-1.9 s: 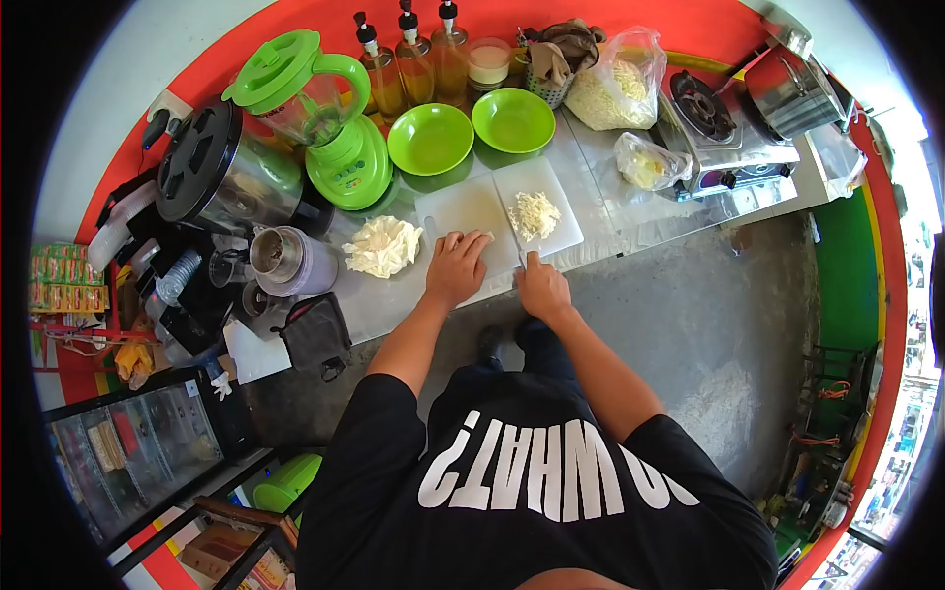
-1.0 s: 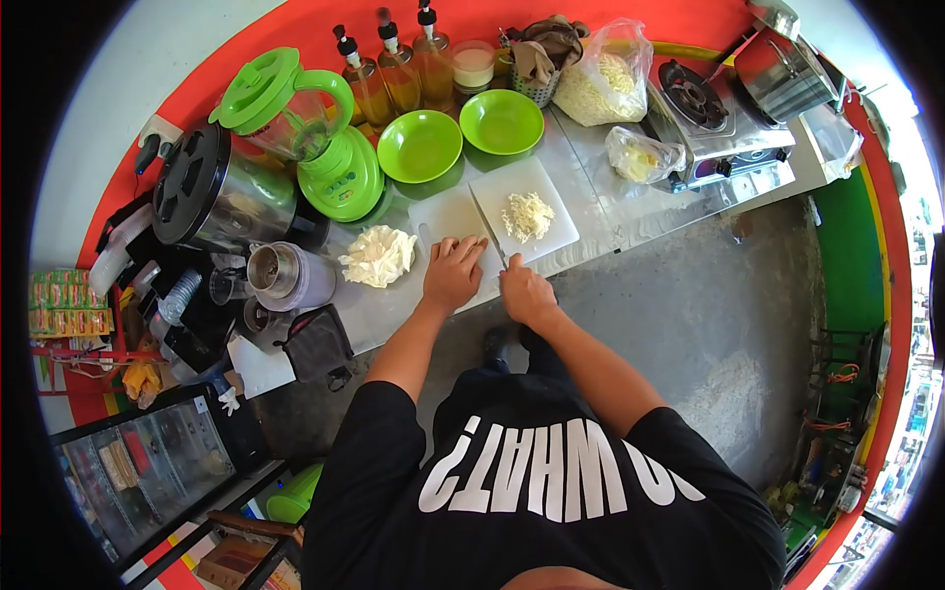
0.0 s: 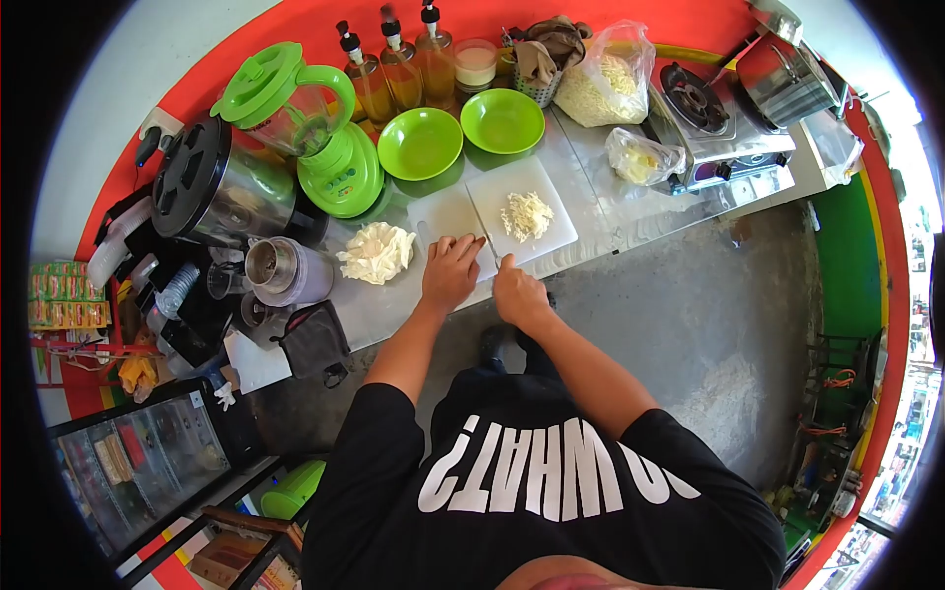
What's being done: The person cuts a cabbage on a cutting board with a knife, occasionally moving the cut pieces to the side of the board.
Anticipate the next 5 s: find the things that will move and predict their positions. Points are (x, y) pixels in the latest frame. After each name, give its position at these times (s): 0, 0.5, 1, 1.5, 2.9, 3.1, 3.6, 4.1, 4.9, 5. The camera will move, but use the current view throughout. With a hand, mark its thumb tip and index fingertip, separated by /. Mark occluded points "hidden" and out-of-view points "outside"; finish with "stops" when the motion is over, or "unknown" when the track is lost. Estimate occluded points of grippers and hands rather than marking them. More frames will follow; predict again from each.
left hand: (473, 262)/(483, 240) (470, 261)/(479, 243) (470, 259)/(479, 242) (467, 257)/(475, 242) (473, 256)/(470, 247) stops

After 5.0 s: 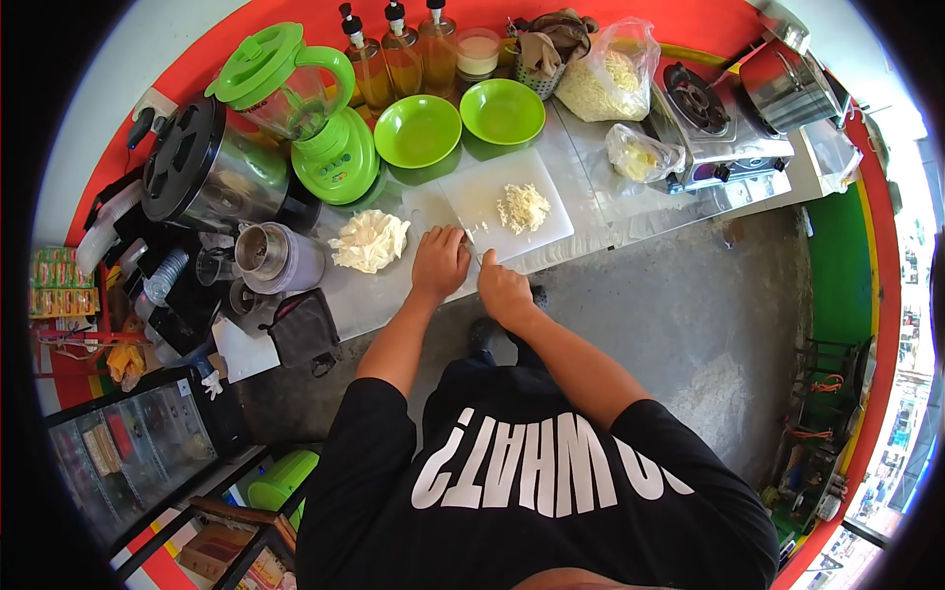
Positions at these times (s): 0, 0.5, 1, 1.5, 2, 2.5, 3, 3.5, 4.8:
kitchen knife: (467, 233) (498, 233) (504, 252) (534, 236) (523, 231) (518, 239) (510, 236) (498, 228) (498, 228)
small cabbage piece: (465, 236) (463, 239) (470, 252) (477, 256) (494, 232) stops
left hand: (463, 249)/(463, 242) (459, 248)/(463, 240) (459, 253)/(460, 241) (473, 263)/(468, 251) (491, 243)/(499, 238) (493, 246)/(502, 237) stops
right hand: (489, 276)/(494, 264) (531, 285)/(535, 271) (542, 284)/(545, 270) (563, 273)/(567, 260) (552, 265)/(558, 252) (549, 277)/(547, 261) (539, 269)/(541, 260) (535, 270)/(536, 256) (531, 274)/(530, 255)

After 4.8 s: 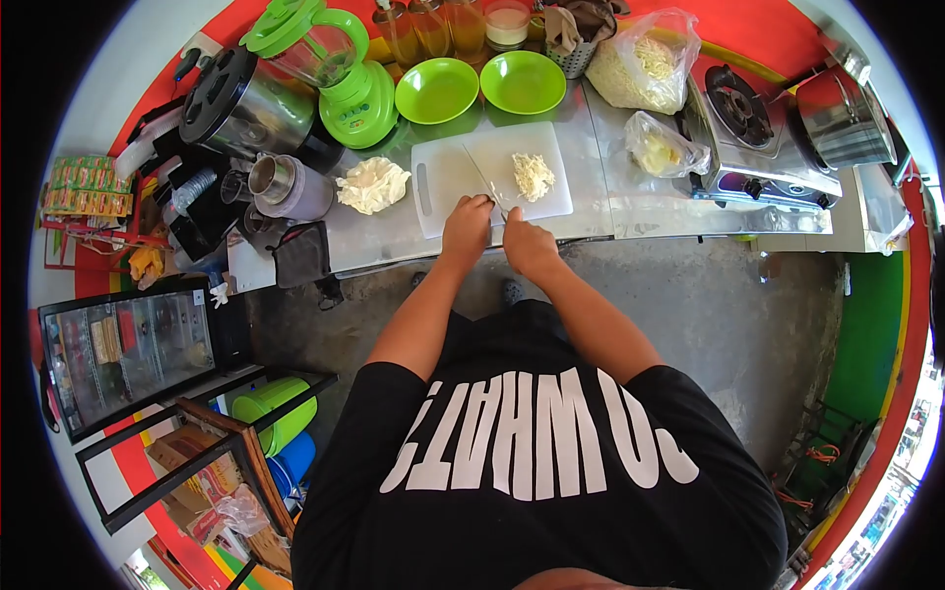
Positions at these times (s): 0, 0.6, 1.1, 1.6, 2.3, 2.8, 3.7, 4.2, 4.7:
kitchen knife: (492, 192) (491, 196) (489, 195) (487, 188) (486, 193) (486, 195) (517, 182) (521, 195) (504, 215)
small cabbage piece: (492, 199) hidden hidden hidden hidden hidden (471, 194) (470, 192) (466, 199)
left hand: (483, 216)/(494, 206) (481, 217)/(491, 205) (478, 215)/(488, 205) (479, 215)/(488, 207) (479, 216)/(485, 208) (478, 217)/(485, 209) (468, 203)/(474, 190) (467, 196)/(472, 187) (466, 206)/(467, 196)
right hand: (516, 243)/(520, 225) (516, 245)/(522, 220) (511, 237)/(517, 224) (511, 236)/(516, 225) (507, 242)/(512, 228) (506, 244)/(510, 227) (539, 229)/(546, 216) (542, 240)/(550, 225) (535, 253)/(539, 235)

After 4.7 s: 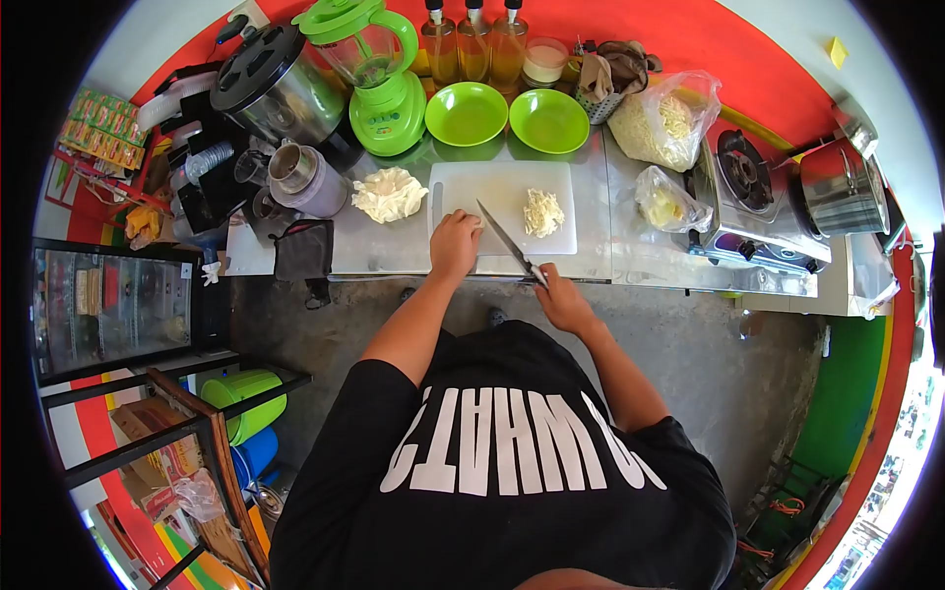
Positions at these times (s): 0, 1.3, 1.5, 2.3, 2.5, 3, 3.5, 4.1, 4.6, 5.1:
kitchen knife: (512, 246) (504, 231) (503, 224) (500, 224) (501, 224) (500, 224) (499, 225) (496, 220) stops
small cabbage piece: (478, 224) (498, 229) (500, 230) (497, 229) (496, 229) stops
left hand: (478, 231)/(480, 222) (495, 232)/(496, 235) stops
right hand: (537, 287)/(543, 270) (522, 285)/(529, 270) (522, 271)/(529, 259) (517, 268)/(524, 257) (517, 268)/(525, 257) (519, 272)/(525, 258) (514, 272)/(522, 258) (512, 266)/(518, 251) stops

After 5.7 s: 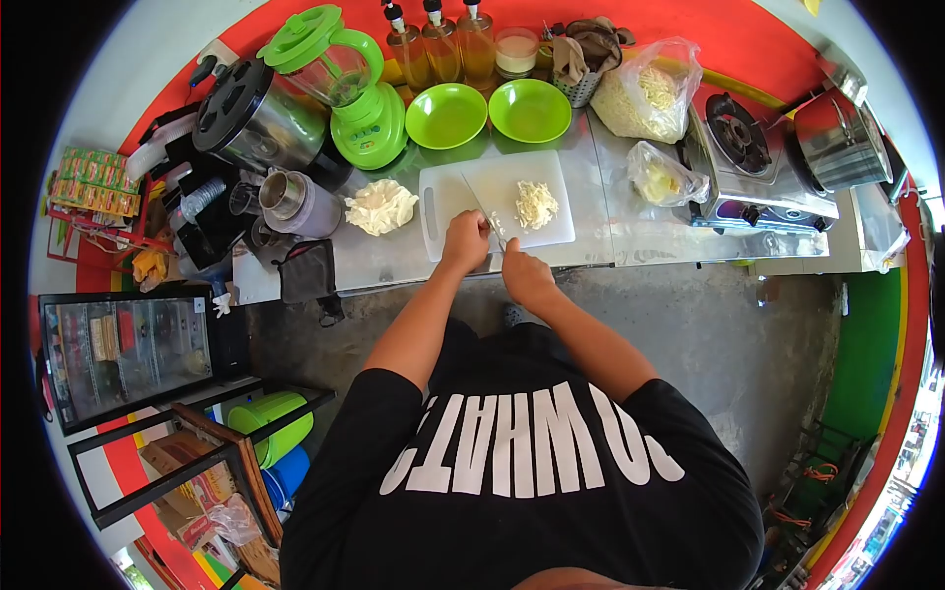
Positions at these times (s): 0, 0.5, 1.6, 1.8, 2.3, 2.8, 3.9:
kitchen knife: (489, 221) (488, 218) (487, 225) (486, 225) (486, 229) (484, 226) (522, 215)
right hand: (514, 267)/(519, 251) (517, 268)/(520, 252) (515, 263)/(517, 247) (515, 266)/(517, 253) (513, 272)/(515, 256) (509, 267)/(514, 257) (540, 258)/(549, 247)

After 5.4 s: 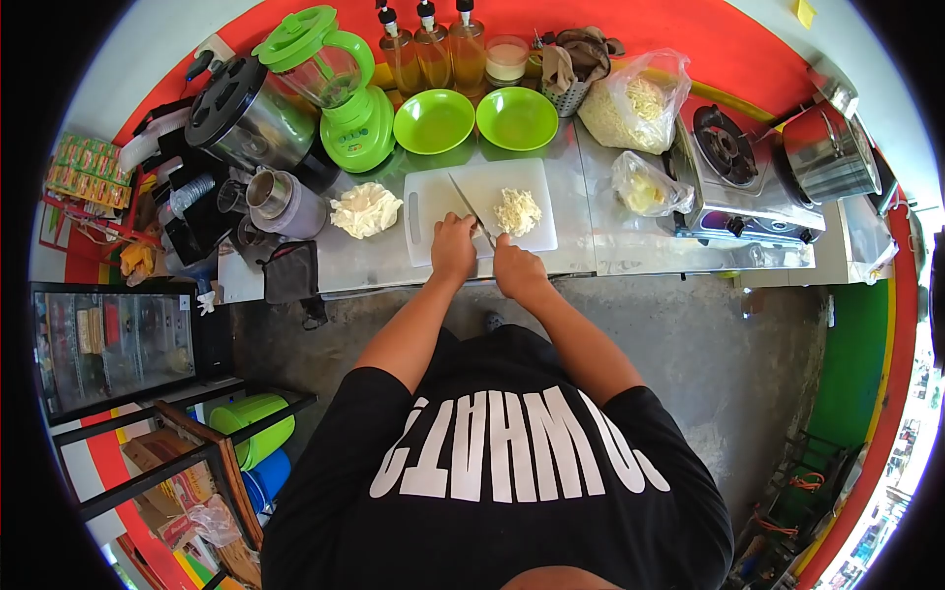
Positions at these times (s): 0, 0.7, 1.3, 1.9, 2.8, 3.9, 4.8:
right hand: (507, 267)/(508, 250) (497, 264)/(500, 248) (495, 272)/(499, 251) (491, 266)/(495, 247) (490, 263)/(493, 247) (493, 269)/(504, 261) (487, 271)/(502, 267)

